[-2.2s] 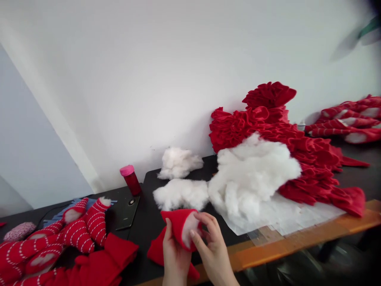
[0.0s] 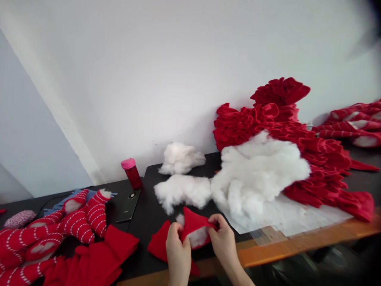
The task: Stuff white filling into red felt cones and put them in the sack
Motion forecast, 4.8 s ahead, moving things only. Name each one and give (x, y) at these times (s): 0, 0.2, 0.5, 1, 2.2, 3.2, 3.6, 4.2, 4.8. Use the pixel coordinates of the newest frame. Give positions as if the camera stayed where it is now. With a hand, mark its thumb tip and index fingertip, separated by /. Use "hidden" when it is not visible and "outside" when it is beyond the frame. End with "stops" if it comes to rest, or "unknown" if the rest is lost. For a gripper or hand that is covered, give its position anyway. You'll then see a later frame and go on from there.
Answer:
red felt cone: (195, 227) (194, 225) (195, 228) (195, 227) (192, 234) (203, 247) outside outside outside
left hand: (185, 237)/(186, 230) (190, 236)/(185, 222) (189, 235)/(183, 222) (190, 230)/(184, 222) (171, 231)/(185, 225) (196, 242)/(187, 224) (243, 261)/(245, 252) (224, 242)/(237, 249) outside/(269, 272)
right hand: (207, 228)/(208, 225) (206, 224)/(207, 222) (201, 237)/(201, 220) (201, 234)/(203, 222) (207, 219)/(206, 220) (221, 244)/(212, 236) outside outside outside

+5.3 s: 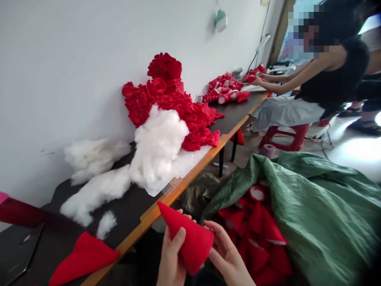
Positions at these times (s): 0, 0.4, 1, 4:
red felt cone: (189, 239) (197, 250) (190, 242) hidden
red felt cone: (85, 258) (85, 258) (85, 258) (103, 249)
left hand: (179, 225)/(176, 212) (202, 242)/(192, 218) (198, 254)/(190, 224) unknown
right hand: (206, 243)/(204, 224) (205, 213)/(198, 207) (182, 211)/(179, 216) (102, 234)/(92, 242)

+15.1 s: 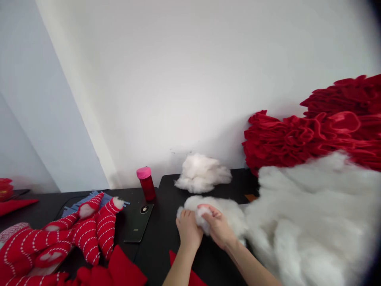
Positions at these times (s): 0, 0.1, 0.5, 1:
elongated clump of white filling: (214, 216) (210, 214) (203, 224) (203, 224)
small wad of white filling: (203, 217) (215, 207) (226, 210) (248, 251)
left hand: (198, 226)/(200, 217) (198, 224)/(200, 214) (230, 220)/(219, 201) outside/(249, 274)
right hand: (202, 211)/(201, 207) (214, 201)/(214, 195) (235, 199)/(230, 195) (246, 235)/(246, 249)

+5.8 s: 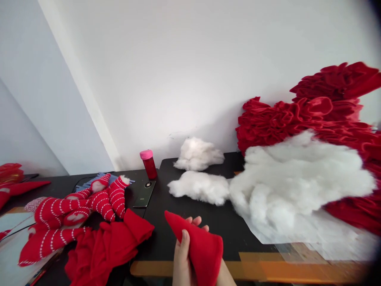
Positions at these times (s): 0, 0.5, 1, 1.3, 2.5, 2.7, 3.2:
red felt cone: (199, 246) (170, 229) (175, 212) (196, 202) (193, 234) (196, 234) (190, 225)
elongated clump of white filling: (199, 188) (199, 188) (203, 183) (211, 184) (199, 190) (199, 191) (203, 188)
left hand: (180, 225)/(186, 220) (169, 215)/(169, 212) (176, 196)/(172, 191) (201, 192)/(200, 187) (192, 214)/(190, 220) (193, 214)/(193, 217) (185, 206)/(185, 208)

